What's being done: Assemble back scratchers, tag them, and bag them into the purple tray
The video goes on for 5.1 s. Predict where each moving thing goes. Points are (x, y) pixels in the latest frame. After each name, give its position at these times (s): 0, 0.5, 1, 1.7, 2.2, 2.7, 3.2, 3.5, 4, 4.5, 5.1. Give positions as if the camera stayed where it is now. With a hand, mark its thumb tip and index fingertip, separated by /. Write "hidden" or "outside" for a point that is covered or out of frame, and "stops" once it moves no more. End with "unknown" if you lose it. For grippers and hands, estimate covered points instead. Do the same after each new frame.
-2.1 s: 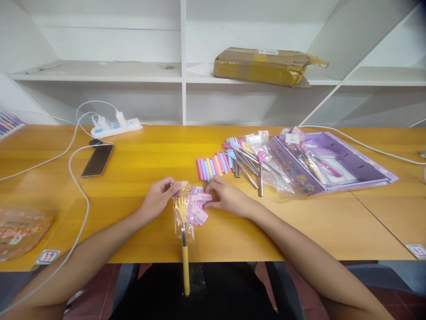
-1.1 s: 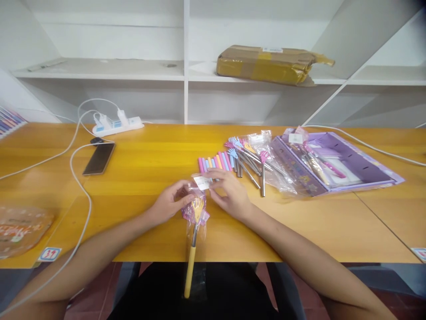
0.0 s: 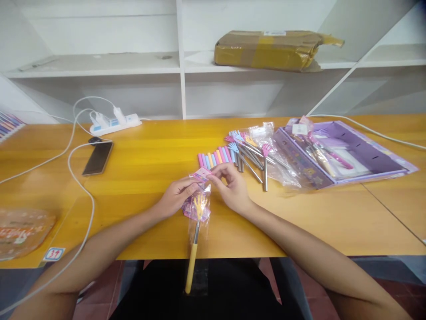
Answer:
yellow back scratcher in clear bag: (196, 238) (192, 238) (192, 237) (201, 241) (195, 242) (193, 242) (203, 200) (279, 128) (324, 153) (330, 153) (339, 153)
pink paper tag: (202, 175) (199, 183) (197, 180) (199, 184) (196, 184) (196, 185) (184, 149) (280, 72) hidden hidden hidden
left hand: (198, 184)/(205, 186) (198, 186)/(205, 187) (193, 183)/(192, 165) (196, 190)/(191, 176) (195, 187)/(194, 187) (194, 198)/(196, 188) (176, 175)/(177, 172) (180, 177)/(184, 180) (183, 179)/(188, 189) (187, 185)/(195, 180) (202, 166)/(200, 165)
right hand: (210, 176)/(213, 175) (208, 183)/(204, 181) (209, 180)/(203, 177) (212, 190)/(204, 193) (205, 197)/(206, 197) (205, 193)/(201, 186) (209, 194)/(209, 191) (285, 129)/(283, 131) (331, 149)/(332, 151) (286, 151)/(288, 158) (260, 166)/(266, 175)

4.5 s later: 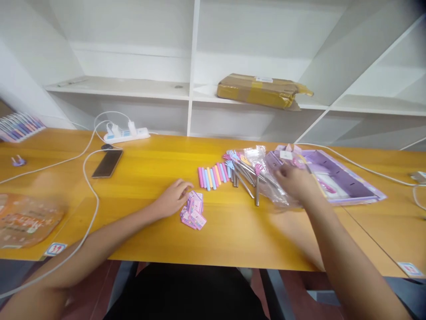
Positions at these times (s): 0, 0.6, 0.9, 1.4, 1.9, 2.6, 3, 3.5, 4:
pink handle grip: (200, 178) (200, 179) (199, 173) (189, 180) (189, 186) (189, 188) (188, 191) (190, 199) (185, 187)
telescopic metal rod with pink claw: (257, 185) (255, 189) (261, 184) (241, 171) (225, 182) (224, 180) (222, 183) (222, 186) (214, 179)
left hand: (188, 193)/(195, 189) (202, 177)/(200, 176) (200, 174)/(198, 170) (189, 182)/(191, 184) (185, 188)/(194, 185) (186, 189)/(193, 188) (181, 194)/(189, 192) (190, 201)/(194, 207) (182, 190)/(188, 188)
right hand: (275, 171)/(277, 178) (253, 183)/(259, 191) (257, 173)/(262, 182) (243, 162)/(239, 170) (231, 176)/(225, 182) (235, 175)/(226, 180) (231, 178)/(223, 183) (231, 180)/(223, 186) (227, 177)/(220, 184)

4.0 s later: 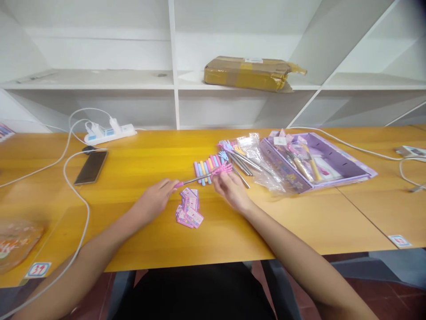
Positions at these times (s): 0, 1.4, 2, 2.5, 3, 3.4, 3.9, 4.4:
pink handle grip: (177, 186) (176, 181) (181, 186) (177, 179) (149, 194) (124, 207) (140, 205) (169, 192)
telescopic metal rod with pink claw: (206, 176) (209, 177) (205, 184) (202, 175) (204, 191) (224, 198) (237, 196) (227, 182)
left hand: (174, 190)/(181, 186) (165, 182)/(163, 187) (171, 187)/(167, 193) (168, 180)/(163, 189) (162, 198)/(158, 202) (128, 210)/(121, 216) (134, 208)/(135, 209) (167, 196)/(166, 199)
right hand: (221, 172)/(214, 179) (229, 170)/(235, 180) (218, 179)/(221, 186) (211, 177)/(209, 173) (248, 191)/(237, 188) (322, 196)/(310, 186) (319, 195)/(318, 198) (280, 181)/(279, 183)

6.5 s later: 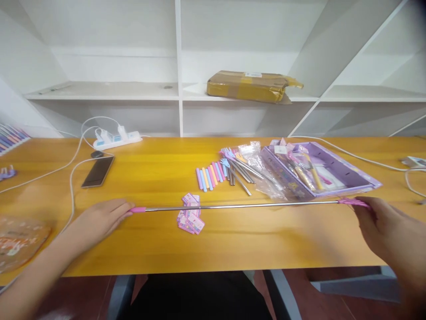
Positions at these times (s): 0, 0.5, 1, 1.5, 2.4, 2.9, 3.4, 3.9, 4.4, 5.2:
pink handle grip: (136, 210) (161, 210) (184, 224) (183, 219) (127, 207) (135, 203) (174, 193) (176, 188) (175, 193) (175, 196)
telescopic metal rod with pink claw: (252, 205) (238, 200) (209, 220) (201, 218) (227, 201) (235, 199) (200, 189) (194, 177) (193, 183) (190, 173)
clear plastic sleeve bag: hidden hidden hidden hidden hidden hidden hidden hidden (273, 186) (222, 186)
left hand: (131, 214)/(132, 210) (154, 215)/(158, 217) (181, 230)/(178, 229) (178, 223)/(182, 222) (127, 208)/(127, 208) (120, 206)/(132, 203) (168, 198)/(169, 199) (176, 191)/(176, 192) (175, 195)/(177, 195) (182, 201)/(186, 201)
right hand: (351, 205)/(357, 200) (310, 198)/(310, 197) (231, 219)/(232, 225) (224, 219)/(217, 219) (325, 206)/(319, 202) (332, 207)/(330, 212) (219, 192)/(225, 200) (244, 160)/(246, 164) (262, 170)/(270, 168) (223, 173)/(225, 173)

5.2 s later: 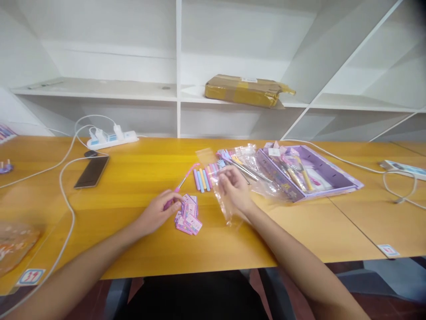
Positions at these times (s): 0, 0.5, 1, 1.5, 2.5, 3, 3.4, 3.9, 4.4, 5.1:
pink handle grip: (172, 198) (174, 215) (179, 218) (226, 224) hidden hidden hidden hidden hidden (196, 204)
telescopic metal rod with pink claw: (188, 174) (194, 189) (199, 195) (209, 196) (196, 197) (195, 200) (196, 197) (195, 200) (190, 200) (169, 194)
clear plastic sleeve bag: (219, 188) (198, 218) (193, 221) (169, 189) (157, 186) (160, 191) (164, 190) (165, 194) (165, 194) (158, 189)
left hand: (180, 203)/(183, 203) (190, 218)/(189, 220) (194, 222)/(194, 227) (160, 189)/(162, 195) (164, 188)/(167, 190) (172, 194)/(172, 194) stops
right hand: (221, 175)/(222, 175) (200, 202)/(197, 206) (195, 200)/(191, 201) (207, 191)/(202, 196) (200, 201)/(198, 202) (199, 203)/(195, 202) (201, 201)/(198, 205) (198, 206)/(197, 211) stops

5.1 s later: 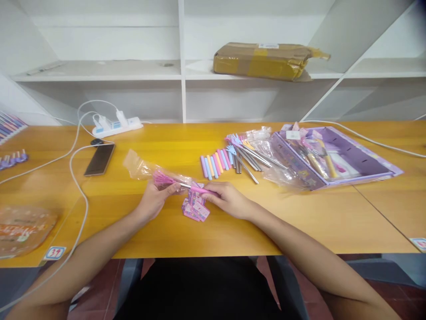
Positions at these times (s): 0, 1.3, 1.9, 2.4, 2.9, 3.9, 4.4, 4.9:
pink handle grip: (203, 191) (180, 191) (178, 186) (179, 186) (181, 188) (186, 195) (187, 198) (194, 235)
telescopic metal rod with pink claw: (174, 181) (152, 172) (165, 166) (162, 165) (166, 170) (167, 173) (166, 173) (195, 194)
clear plastic sleeve bag: (163, 177) (157, 174) (170, 174) (168, 173) (172, 177) (171, 179) (170, 179) (194, 206)
left hand: (179, 184)/(179, 183) (192, 199)/(195, 200) (190, 196)/(193, 197) (191, 196)/(192, 201) (193, 197)/(194, 199) (199, 212)/(199, 212) (196, 210)/(199, 212) unknown
right hand: (203, 195)/(205, 198) (197, 206)/(201, 191) (201, 206)/(201, 205) (201, 215)/(202, 212) (203, 213)/(201, 214) (198, 209)/(200, 203) (198, 213)/(203, 209) (198, 205)/(200, 208)

